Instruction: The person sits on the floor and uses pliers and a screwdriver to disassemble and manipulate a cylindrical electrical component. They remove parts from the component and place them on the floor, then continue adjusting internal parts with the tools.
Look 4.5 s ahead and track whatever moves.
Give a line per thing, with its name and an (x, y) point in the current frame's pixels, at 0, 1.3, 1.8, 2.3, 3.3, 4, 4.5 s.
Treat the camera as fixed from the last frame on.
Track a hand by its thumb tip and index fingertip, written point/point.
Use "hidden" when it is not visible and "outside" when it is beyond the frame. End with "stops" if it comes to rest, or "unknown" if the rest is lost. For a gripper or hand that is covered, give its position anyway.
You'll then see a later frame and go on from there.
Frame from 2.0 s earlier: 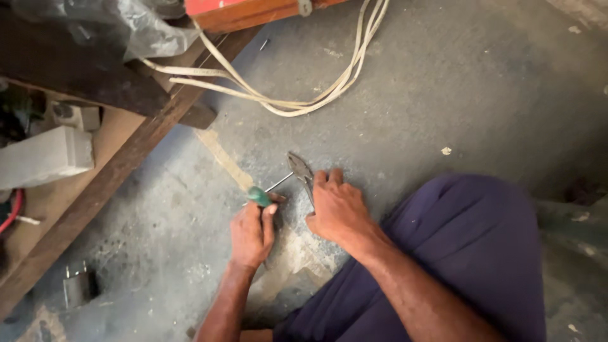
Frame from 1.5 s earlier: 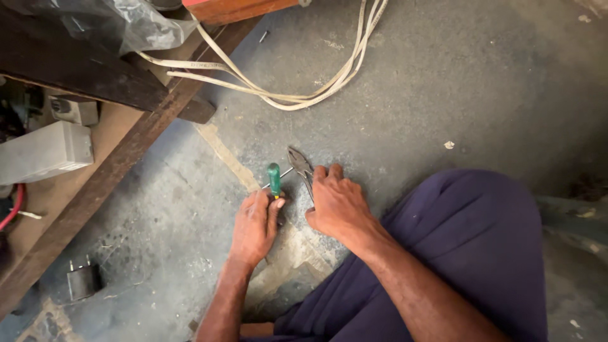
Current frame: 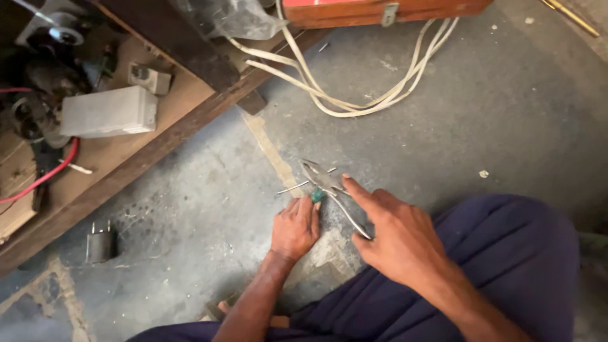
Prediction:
metal pliers with one red handle: (336, 192) (340, 202) (339, 199) (357, 179) (347, 185) stops
green and yellow screwdriver: (315, 199) (317, 207) (313, 209) (316, 214) (343, 216) (351, 202) (317, 243)
cylindrical metal motor component: hidden hidden hidden hidden (299, 233) (273, 250) (250, 231)
left hand: (317, 207)/(310, 209) (317, 217)/(310, 217) (314, 216)/(308, 215) (314, 223)/(308, 221) (318, 252)/(297, 219) (306, 259)/(271, 228) (274, 220)/(250, 220)
right hand: (352, 234)/(340, 167) (342, 241)/(339, 180) (352, 231)/(348, 173) (361, 216)/(365, 174) (341, 215)/(339, 212) (365, 203)/(360, 189) (330, 253)/(320, 238)

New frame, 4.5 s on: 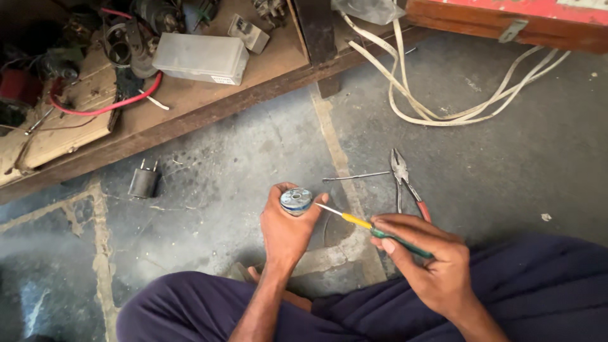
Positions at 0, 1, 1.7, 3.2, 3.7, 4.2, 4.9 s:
green and yellow screwdriver: (375, 229) (370, 241) (386, 211) (359, 243) (388, 227) stops
cylindrical metal motor component: (296, 202) (318, 211) (321, 204) (321, 208) (329, 212) (335, 217) (343, 207)
left hand: (325, 197)/(298, 192) (332, 215)/(310, 199) (352, 210)/(331, 196) (334, 217)/(326, 195) (349, 211)/(331, 189) (365, 223)/(337, 192) (364, 227)/(356, 184)
right hand: (387, 242)/(380, 224) (362, 251)/(355, 224) (380, 218)/(379, 193) (363, 263)/(358, 230) (391, 235)/(386, 221) (393, 232)/(395, 223) (384, 229)/(393, 219)

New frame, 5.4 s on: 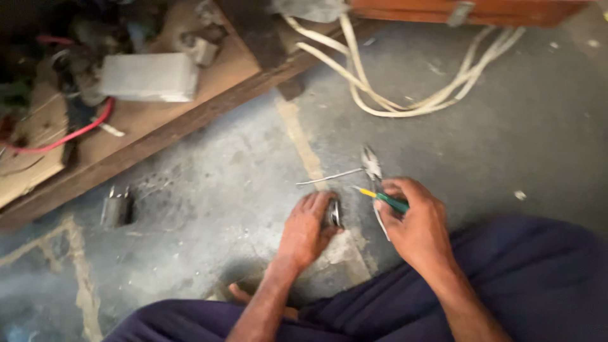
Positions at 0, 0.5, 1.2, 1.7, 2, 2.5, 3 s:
green and yellow screwdriver: (379, 196) (374, 198) (371, 207) (365, 208) (367, 206) stops
left hand: (340, 230)/(334, 194) (352, 228)/(336, 192) (350, 231)/(334, 189) (353, 230)/(335, 187) (348, 233)/(325, 199) (341, 229)/(335, 193) (350, 231)/(336, 192)
right hand: (378, 201)/(386, 183) (372, 202)/(382, 177) (375, 216)/(371, 183) (370, 217)/(366, 180) (369, 215)/(368, 181) (362, 201)/(372, 184) (358, 197)/(371, 185)

